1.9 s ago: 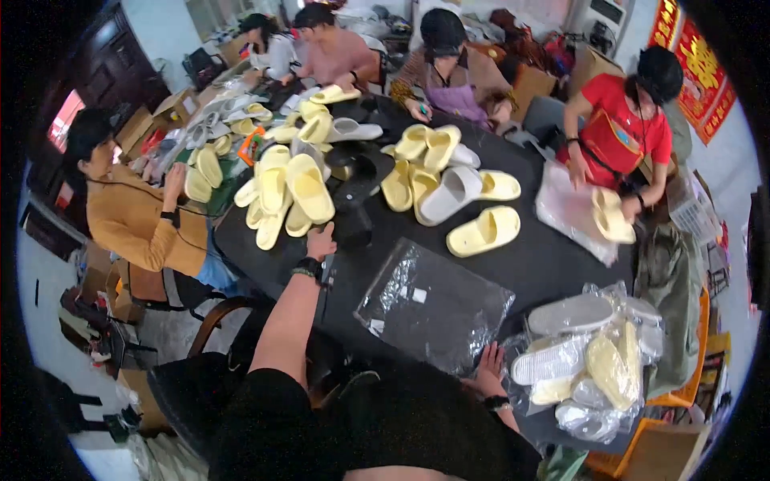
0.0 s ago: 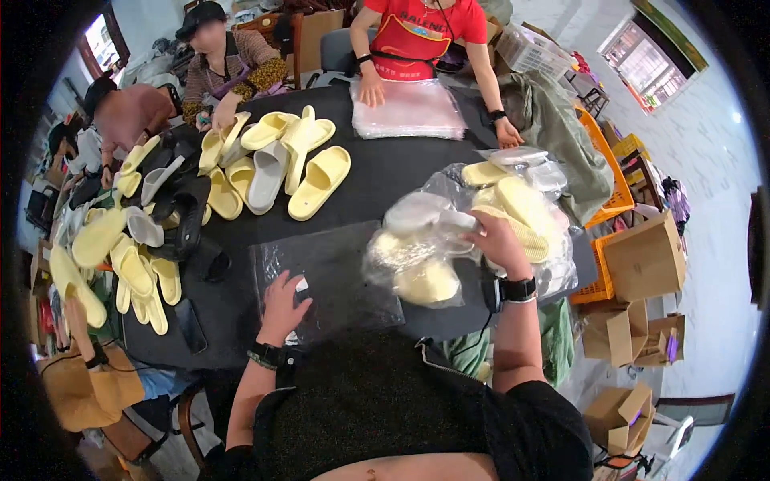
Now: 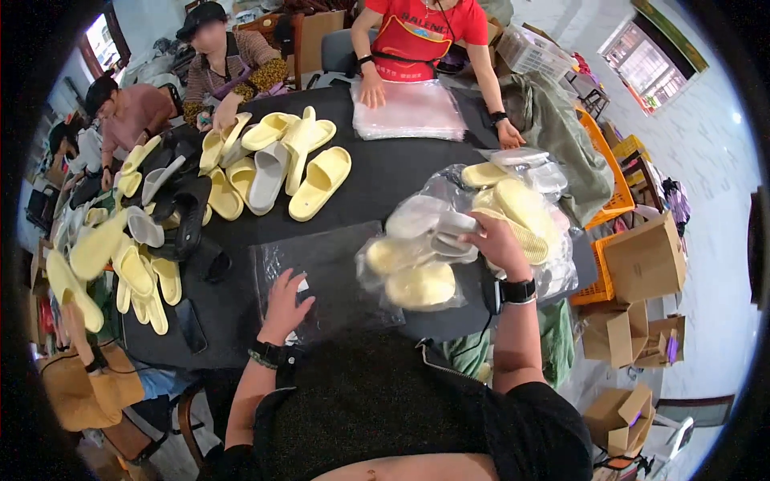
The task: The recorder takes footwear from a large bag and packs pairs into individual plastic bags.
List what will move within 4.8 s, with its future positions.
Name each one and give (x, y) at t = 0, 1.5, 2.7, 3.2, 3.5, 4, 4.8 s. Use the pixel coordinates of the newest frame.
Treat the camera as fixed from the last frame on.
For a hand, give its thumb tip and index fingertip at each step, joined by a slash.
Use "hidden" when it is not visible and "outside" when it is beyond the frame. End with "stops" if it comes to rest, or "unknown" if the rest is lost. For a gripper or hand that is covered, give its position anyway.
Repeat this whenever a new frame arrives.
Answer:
pair of grey slippers: (430, 225) (253, 274) (310, 291) (301, 289) stops
clear plastic bag: (428, 224) (281, 274) (328, 284) (323, 288) (327, 286) (325, 289) (328, 282)
pair of yellow slippers: (410, 273) (416, 264) (477, 223) stops
clear plastic bag: (408, 272) (405, 269) (473, 217) stops
left hand: (311, 303)/(302, 276) (214, 268)/(209, 260) (273, 288)/(277, 296) (252, 289)/(256, 292) (314, 301)/(300, 273) (341, 322)/(333, 287) (345, 318)/(338, 285)
right hand: (469, 232)/(473, 212) (449, 240)/(447, 240) (391, 299)/(400, 281) (395, 298)/(395, 278) (384, 233)/(382, 236) (361, 232)/(364, 230) (372, 226)/(378, 220)

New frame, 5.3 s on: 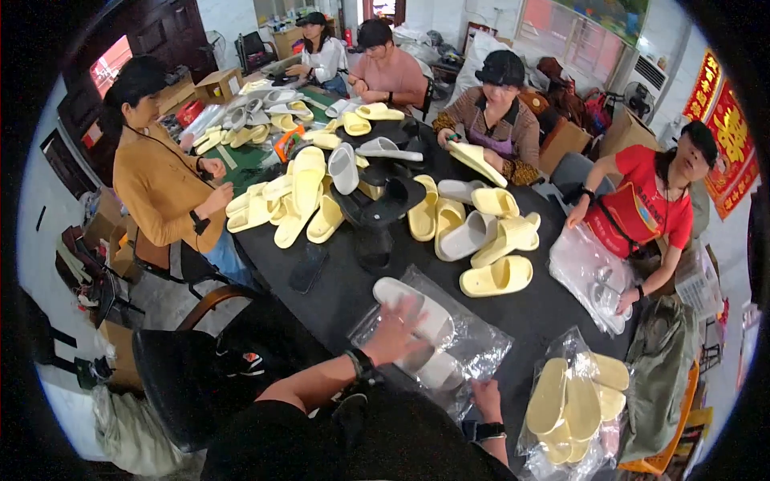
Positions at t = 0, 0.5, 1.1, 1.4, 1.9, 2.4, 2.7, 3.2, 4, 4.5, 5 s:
pair of grey slippers: (417, 332) (417, 333) (415, 335) (416, 335) (416, 335) (416, 335) (429, 349) (419, 340) (352, 279) (447, 336) (424, 332)
left hand: (420, 344)/(422, 311) (391, 314)/(385, 311) (388, 319)/(384, 317) (387, 315)/(386, 318) (379, 315)/(384, 305) (393, 332)/(411, 317) (407, 357)/(432, 338) (416, 342)/(420, 335) (349, 283)/(351, 270) (449, 342)/(452, 331) (426, 332)/(424, 325)
right hand: (473, 379)/(481, 384) (459, 389)/(463, 390) (458, 397)/(476, 388) (451, 398)/(486, 358) (447, 407)/(480, 362) unknown

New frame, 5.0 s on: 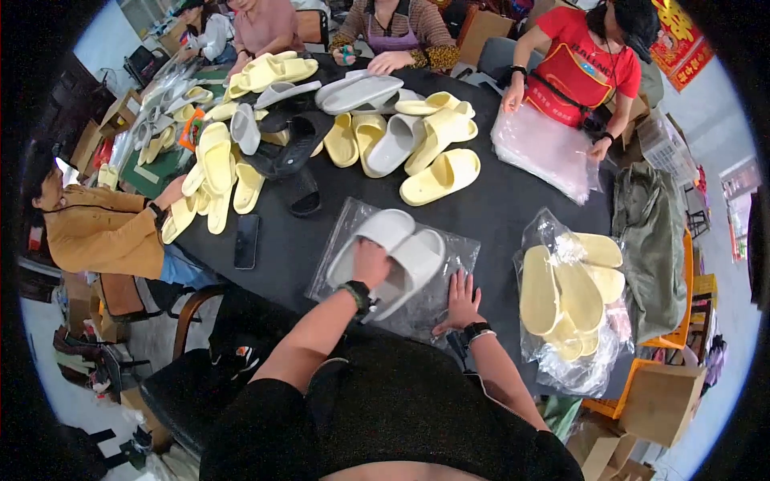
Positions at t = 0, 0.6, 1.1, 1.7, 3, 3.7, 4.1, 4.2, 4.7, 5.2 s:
pair of grey slippers: (387, 261) (357, 264) (357, 260) (410, 265) (355, 254) stops
left hand: (388, 261)/(383, 254) (356, 267)/(351, 257) (354, 265)/(351, 253) (413, 266)/(410, 258) (353, 259)/(349, 251) (357, 263)/(352, 256) stops
right hand: (436, 334)/(457, 275) (437, 336)/(457, 277) (429, 344)/(446, 288) (426, 345)/(442, 293) (450, 314)/(462, 262) (441, 334)/(456, 280) unknown

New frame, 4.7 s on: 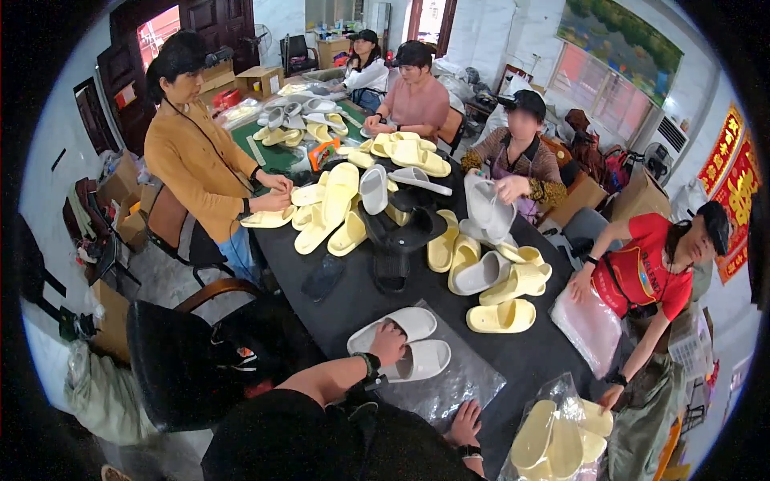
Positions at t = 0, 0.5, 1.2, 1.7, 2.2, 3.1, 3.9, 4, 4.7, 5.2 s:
pair of grey slippers: (401, 345) (399, 345) (411, 252) (384, 218) stops
pair of yellow slippers: (547, 440) (547, 440) (547, 440) (547, 440) (547, 440) (547, 440) (538, 374) (494, 364) (435, 370) (433, 375)
clear plastic bag: (547, 432) (547, 432) (547, 432) (547, 432) (547, 432) (547, 432) (538, 378) (492, 368) (437, 374) (438, 377)
left hand: (398, 349)/(397, 341) (401, 348)/(399, 343) (406, 251)/(405, 247) (410, 326)/(419, 296) (389, 402)/(417, 370) (385, 399)/(410, 365) (389, 395)/(409, 367) (396, 383)/(408, 358) (430, 345)/(426, 322) (425, 343)/(419, 342)
right hand: (440, 432)/(466, 401) (439, 436)/(468, 403) (439, 435)/(467, 404) (431, 440)/(464, 404) (431, 442)/(466, 403) (519, 456)/(541, 434) (575, 417)/(570, 408) (540, 402)/(530, 396) (457, 413)/(455, 417) (459, 418)/(452, 420)

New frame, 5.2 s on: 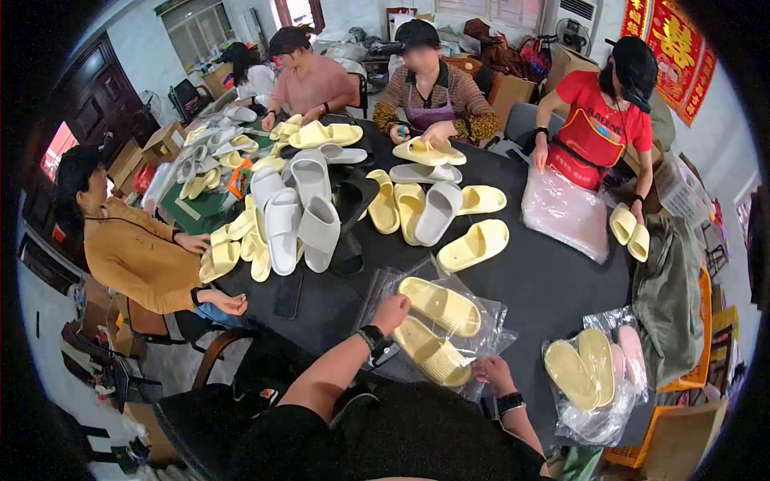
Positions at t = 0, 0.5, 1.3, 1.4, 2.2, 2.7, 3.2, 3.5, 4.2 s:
pair of yellow slippers: (434, 328) (419, 337) (419, 332) (421, 331) (413, 337) stops
left hand: (411, 302)/(406, 303) (391, 319)/(383, 318) (378, 305)/(374, 309) (381, 298)/(378, 306) (374, 292)/(376, 301) (375, 342)/(373, 341) (372, 346)/(369, 346) (371, 326)/(372, 330) (386, 337)/(403, 315)
right hand: (481, 358)/(476, 363) (482, 341)/(478, 346) (492, 311)/(493, 319) (495, 308)/(494, 317) (485, 326)/(506, 303) (459, 394)/(476, 345) (461, 393)/(481, 341) (461, 381)/(480, 325) (463, 384)/(483, 329)

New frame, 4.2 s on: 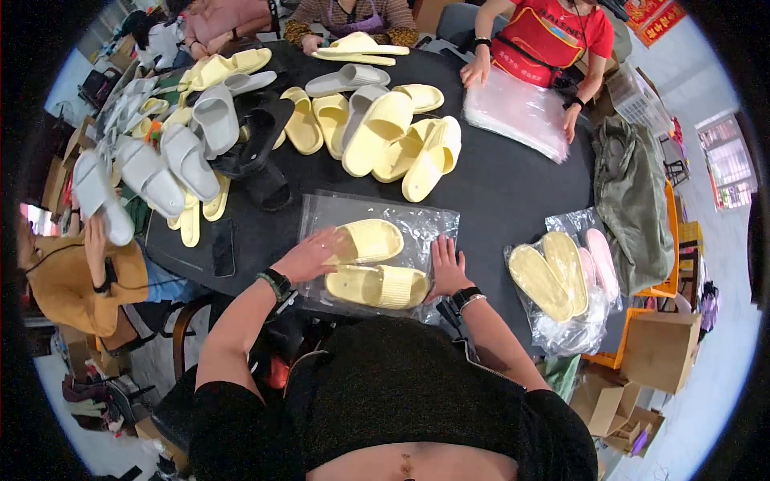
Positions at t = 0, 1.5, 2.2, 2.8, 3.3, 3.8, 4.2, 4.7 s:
pair of yellow slippers: (367, 263) (251, 248) (381, 251) (312, 243) (361, 267) (358, 265) (350, 258) (187, 131)
clear plastic bag: (383, 257) (364, 251) stops
left hand: (334, 269)/(347, 241) (252, 256)/(247, 254) (385, 254)/(381, 250) (317, 244)/(312, 243) (362, 271)/(359, 267) (360, 268)/(357, 264) (349, 260)/(345, 258) (203, 131)/(195, 131)
right hand: (428, 304)/(438, 241) (427, 301)/(439, 238) (425, 290)/(432, 240) (428, 297)/(439, 235) (430, 297)/(440, 236) (421, 296)/(429, 250) (418, 302)/(428, 253) unknown

